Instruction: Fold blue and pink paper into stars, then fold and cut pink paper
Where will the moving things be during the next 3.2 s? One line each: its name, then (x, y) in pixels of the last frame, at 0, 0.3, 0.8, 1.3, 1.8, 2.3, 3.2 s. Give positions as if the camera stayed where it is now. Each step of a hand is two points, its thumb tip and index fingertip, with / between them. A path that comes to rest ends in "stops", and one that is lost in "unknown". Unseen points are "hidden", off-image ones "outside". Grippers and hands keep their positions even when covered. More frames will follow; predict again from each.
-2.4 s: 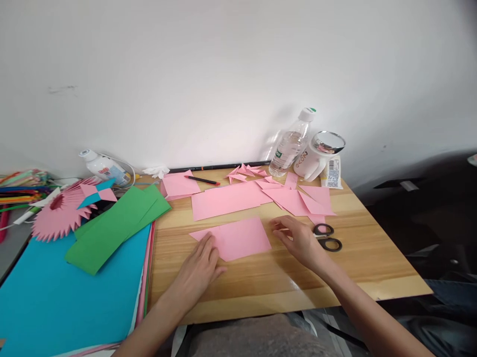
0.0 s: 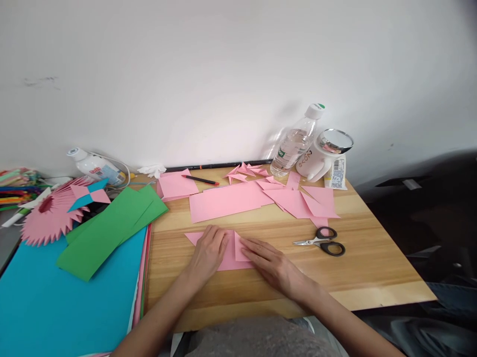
pink paper strip with a pointed folded end: (230, 250) (227, 250) (221, 246) (222, 245) (222, 246) stops
left hand: (228, 237)/(229, 240) (241, 248)/(240, 235) (238, 255)/(250, 242) (245, 264)/(252, 249) (246, 267)/(256, 256) (240, 258)/(255, 252) (241, 254)/(254, 252)
right hand: (257, 263)/(239, 251) (260, 267)/(242, 254) (263, 259)/(246, 247) (270, 258)/(253, 251) (264, 255)/(257, 253) (261, 256)/(257, 256) (262, 256)/(254, 256)

